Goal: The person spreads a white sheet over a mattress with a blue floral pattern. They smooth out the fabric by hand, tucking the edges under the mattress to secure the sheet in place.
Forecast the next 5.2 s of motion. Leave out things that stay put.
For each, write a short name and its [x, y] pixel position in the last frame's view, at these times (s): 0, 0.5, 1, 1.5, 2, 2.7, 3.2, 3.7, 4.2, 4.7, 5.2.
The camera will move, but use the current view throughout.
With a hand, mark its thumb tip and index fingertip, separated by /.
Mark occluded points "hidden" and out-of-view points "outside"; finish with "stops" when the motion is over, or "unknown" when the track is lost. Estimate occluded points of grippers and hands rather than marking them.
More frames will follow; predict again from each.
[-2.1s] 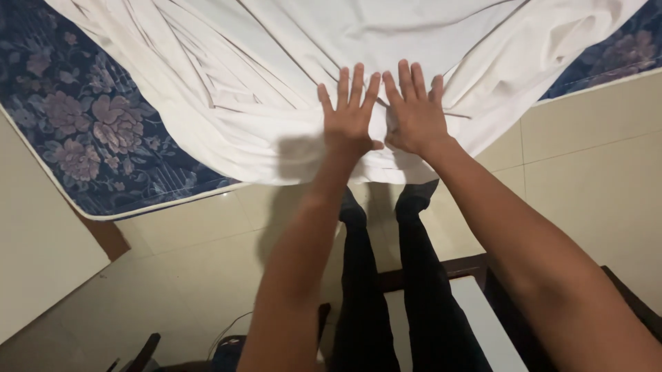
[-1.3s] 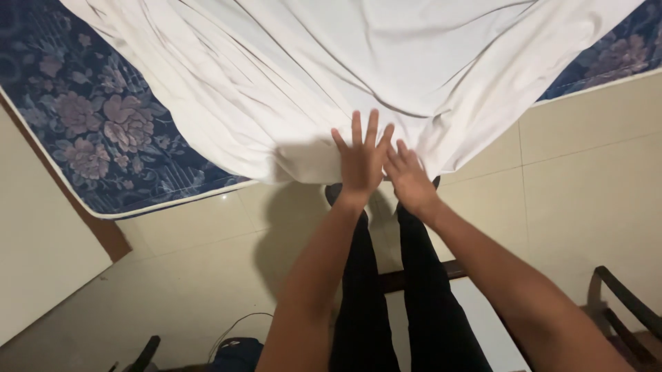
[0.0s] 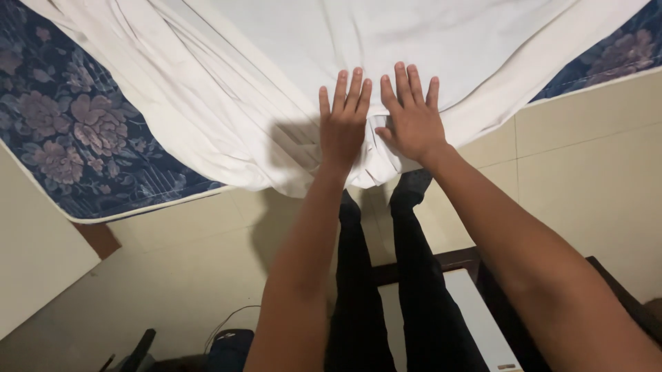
white bed sheet: [336, 62] [339, 62] [339, 57] [333, 25] outside outside outside outside outside outside outside
left hand: [362, 106]/[368, 78] [367, 118]/[372, 88] [376, 161]/[377, 135] [398, 197]/[390, 163] [421, 225]/[407, 191] [430, 168]/[427, 157] [546, 145]/[530, 99] [596, 133]/[589, 71] [641, 131]/[596, 90] outside [573, 3]/outside
right hand: [378, 134]/[386, 77] [392, 121]/[381, 90] [395, 157]/[387, 129] [419, 176]/[399, 144] [472, 204]/[460, 162] [521, 165]/[517, 127] outside outside outside outside outside

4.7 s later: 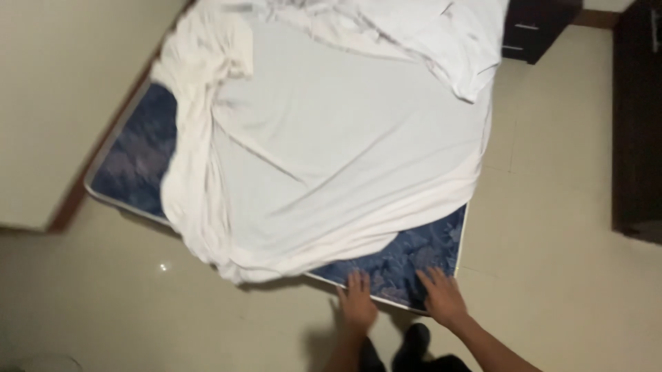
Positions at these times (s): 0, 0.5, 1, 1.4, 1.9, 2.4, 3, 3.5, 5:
white bed sheet: [326, 124] [329, 171] [341, 149] [336, 141] [339, 134] [344, 133] [344, 134] [345, 138] [337, 140]
left hand: [370, 302]/[364, 273] [361, 255]/[355, 234] [362, 257]/[352, 242] [353, 243]/[352, 225] [352, 244]/[351, 227] [353, 246]/[351, 228] [353, 245]/[352, 228] [354, 247]/[353, 230] [346, 229]/[347, 216]
right hand: [432, 298]/[424, 269] [380, 241]/[369, 218] [384, 239]/[372, 225] [375, 235]/[366, 217] [379, 233]/[368, 217] [379, 234]/[368, 218] [380, 235]/[368, 218] [381, 237]/[369, 221] [379, 213]/[370, 200]

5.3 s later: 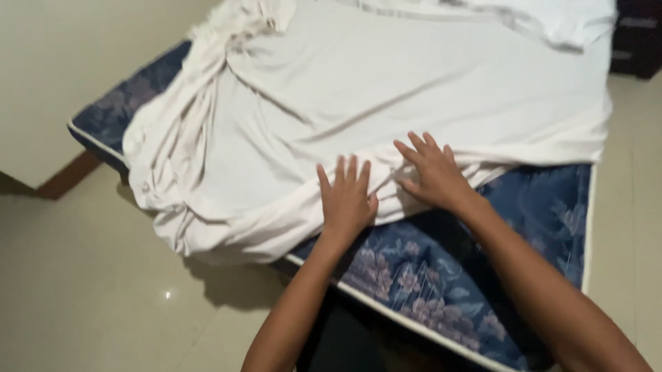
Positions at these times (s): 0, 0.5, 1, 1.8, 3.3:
white bed sheet: [362, 93] [347, 117] [356, 113] [358, 107] [393, 125]
left hand: [377, 198]/[372, 162] [379, 186]/[366, 160] [373, 191]/[369, 162] [381, 208]/[382, 176] [391, 229]/[372, 203]
right hand: [402, 179]/[398, 139] [385, 185]/[386, 154] [390, 185]/[387, 158] [397, 202]/[398, 169] [404, 225]/[401, 196]

